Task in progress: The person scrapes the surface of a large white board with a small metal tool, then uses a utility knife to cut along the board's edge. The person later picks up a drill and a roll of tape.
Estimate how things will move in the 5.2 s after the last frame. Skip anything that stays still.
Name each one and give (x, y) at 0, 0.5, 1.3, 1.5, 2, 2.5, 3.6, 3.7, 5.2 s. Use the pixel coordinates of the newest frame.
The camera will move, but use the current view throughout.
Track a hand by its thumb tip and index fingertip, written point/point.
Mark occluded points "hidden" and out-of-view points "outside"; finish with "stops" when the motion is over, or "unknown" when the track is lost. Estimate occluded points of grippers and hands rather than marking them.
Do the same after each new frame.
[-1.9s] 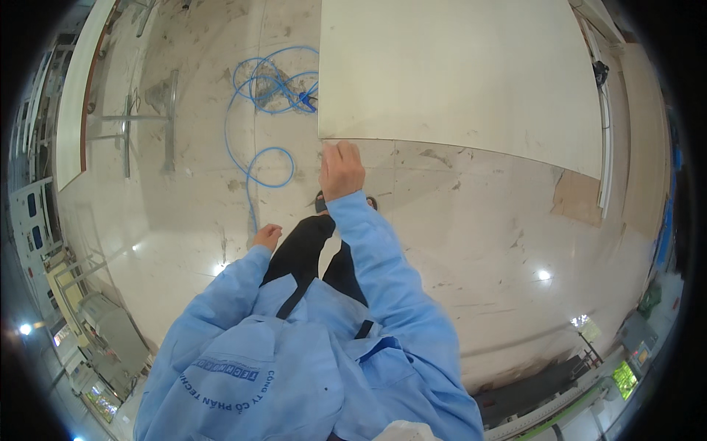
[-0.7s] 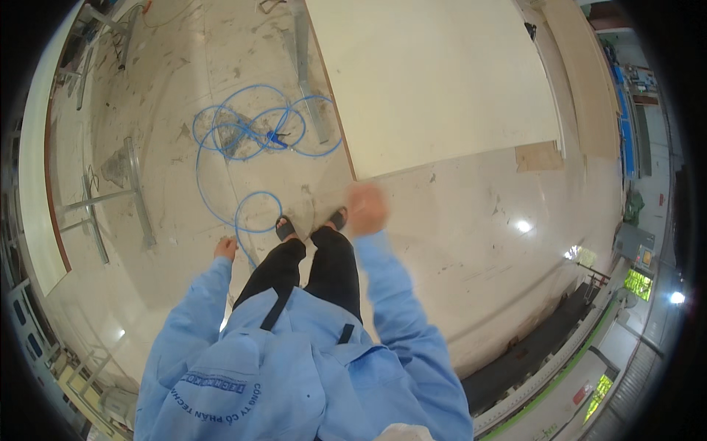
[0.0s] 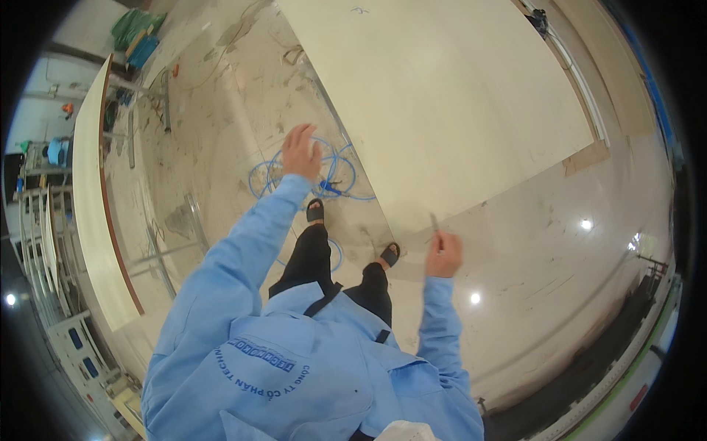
small metal scraper blade: (434, 224) (404, 235) (408, 242) (373, 192) (404, 239) (377, 209) (390, 226) (380, 209) (330, 100)
left hand: (315, 147)/(312, 131) (370, 94)/(375, 87) (376, 88)/(379, 84) (375, 88)/(377, 85) (377, 90)/(380, 86) (378, 90)/(381, 86) (376, 92)/(378, 88) (376, 92)/(378, 88) (326, 7)/(328, 6)
right hand: (433, 238)/(434, 235) (409, 245)/(411, 240) (386, 240)/(384, 242) (381, 216)/(378, 217) (382, 225)/(381, 226) (383, 226)/(379, 227) (370, 213)/(366, 213) (367, 206)/(363, 206) (319, 109)/(322, 106)

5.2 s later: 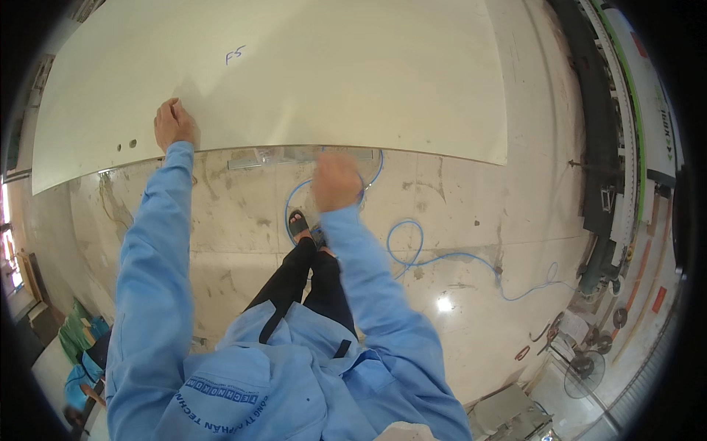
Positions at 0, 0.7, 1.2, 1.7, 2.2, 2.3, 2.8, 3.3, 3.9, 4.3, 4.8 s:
small metal scraper blade: (320, 152) (428, 148) (358, 140) (325, 137) (403, 143) (436, 150) (170, 150) (149, 162) (115, 170) (112, 165) (105, 170)
left hand: (178, 102)/(176, 100) (182, 105)/(180, 100) (110, 124)/(112, 117) (108, 129)/(109, 126) (106, 131)/(106, 128) (105, 130)/(106, 127) (107, 129)/(106, 127) (110, 127)/(113, 122) (73, 146)/(74, 142) stops
right hand: (326, 169)/(324, 164) (422, 161)/(422, 160) (348, 152)/(347, 152) (316, 145)/(314, 148) (394, 156)/(394, 157) (434, 161)/(434, 162) (181, 163)/(179, 161) (150, 174)/(150, 173) (119, 177)/(116, 178) (113, 173)/(113, 177) (106, 175)/(106, 180)

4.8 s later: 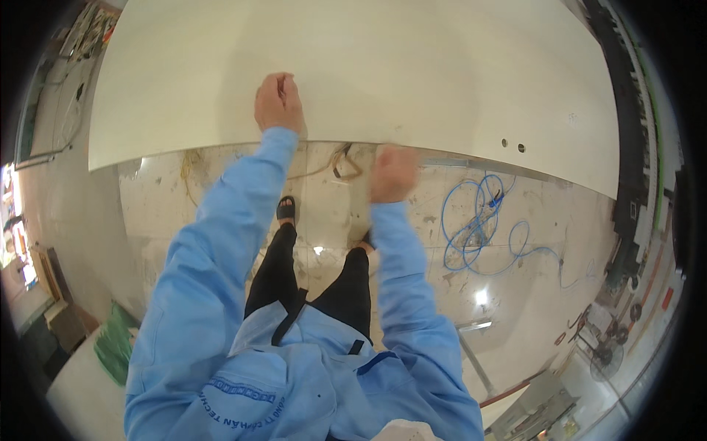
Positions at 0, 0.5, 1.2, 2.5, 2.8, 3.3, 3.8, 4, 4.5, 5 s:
small metal scraper blade: (383, 143) (359, 143) (230, 140) (214, 142) (176, 151) (159, 147) (138, 153) (128, 161) (114, 127) hidden
left hand: (289, 81)/(289, 81) (177, 109)/(178, 103) (183, 105)/(186, 101) (110, 132)/(112, 126) (95, 177)/(97, 171) (128, 220)/(129, 218) (134, 217)/(136, 213) (135, 231)/(137, 229) (137, 239)/(141, 239) (139, 237)/(143, 237)
right hand: (386, 152)/(385, 159) (359, 151)/(358, 150) (237, 155)/(235, 153) (214, 144)/(216, 143) (177, 156)/(174, 155) (158, 155)/(160, 158) (137, 167)/(137, 166) (128, 165)/(127, 167) (116, 129)/(115, 130) (117, 154)/(114, 153)

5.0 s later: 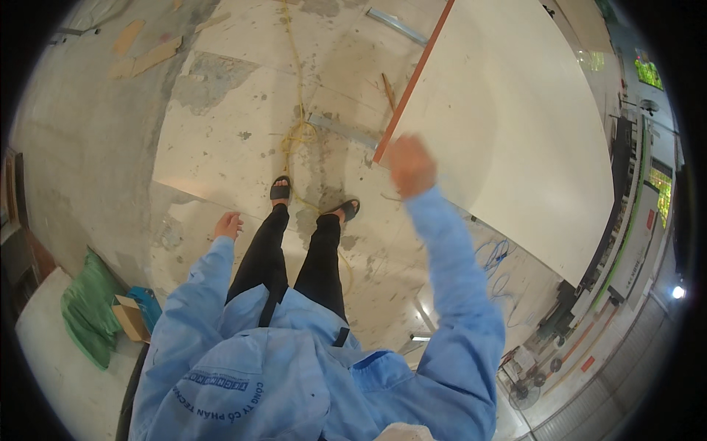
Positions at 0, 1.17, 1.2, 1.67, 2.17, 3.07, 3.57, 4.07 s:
small metal scraper blade: hidden (375, 137) (368, 123) (261, 83) outside hidden hidden hidden
left hand: (235, 215)/(238, 215) (323, 155)/(327, 145) (328, 145)/(332, 133) (257, 90)/(256, 89) (192, 107)/(190, 112) (194, 11)/(198, 12) outside outside
right hand: (395, 152)/(389, 147) (382, 165)/(382, 148) (375, 152)/(375, 132) (268, 100)/(268, 102) outside unknown

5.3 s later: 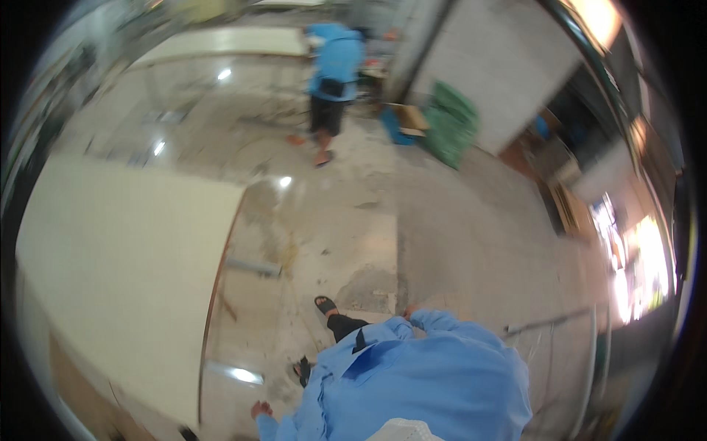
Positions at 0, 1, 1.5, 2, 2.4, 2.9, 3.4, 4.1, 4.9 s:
left hand: (255, 391)/(260, 393) (299, 244)/(299, 248) (323, 183)/(321, 187) (349, 146)/(347, 149) (356, 130)/(356, 133) (369, 105)/(368, 108) (371, 89)/(370, 92) (351, 68)/(349, 71) (332, 62)/(332, 64)
right hand: (398, 320)/(400, 319) (403, 229)/(402, 232) (417, 253)/(418, 256) (423, 181)/(424, 184) (418, 121)/(418, 122) (412, 119)/(412, 120) (400, 104)/(401, 105) (375, 76)/(375, 77) (354, 58)/(354, 59)

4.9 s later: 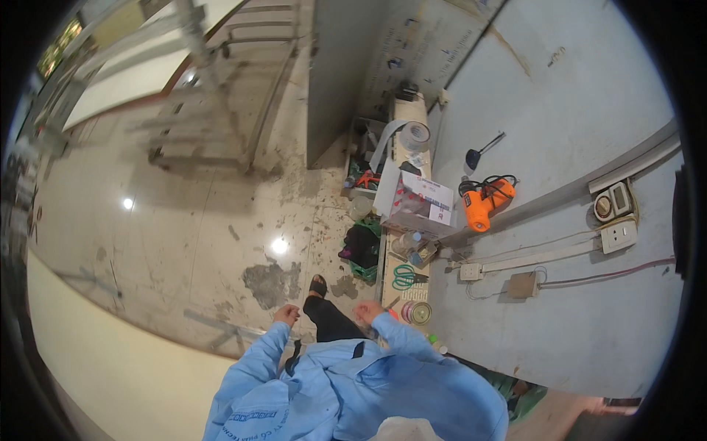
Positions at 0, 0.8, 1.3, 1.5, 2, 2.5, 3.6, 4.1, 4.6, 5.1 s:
small cream drill with yellow cord: hidden hidden outside outside outside hidden (387, 193) (368, 219) (387, 206) (391, 221)
left hand: (295, 309)/(296, 308) (299, 163)/(296, 168) outside outside outside (482, 19)/(494, 17) (402, 83)/(398, 89) (398, 150)/(397, 154) (373, 154)/(367, 154) (385, 162)/(388, 161)
right hand: (356, 310)/(355, 313) (368, 252)/(365, 256) (312, 277)/(309, 283) (327, 240)/(323, 245) (352, 203)/(348, 207) (454, 144)/(454, 146) (404, 150)/(406, 156) (405, 148)/(406, 152) (417, 173)/(409, 164) (415, 171)/(417, 179)

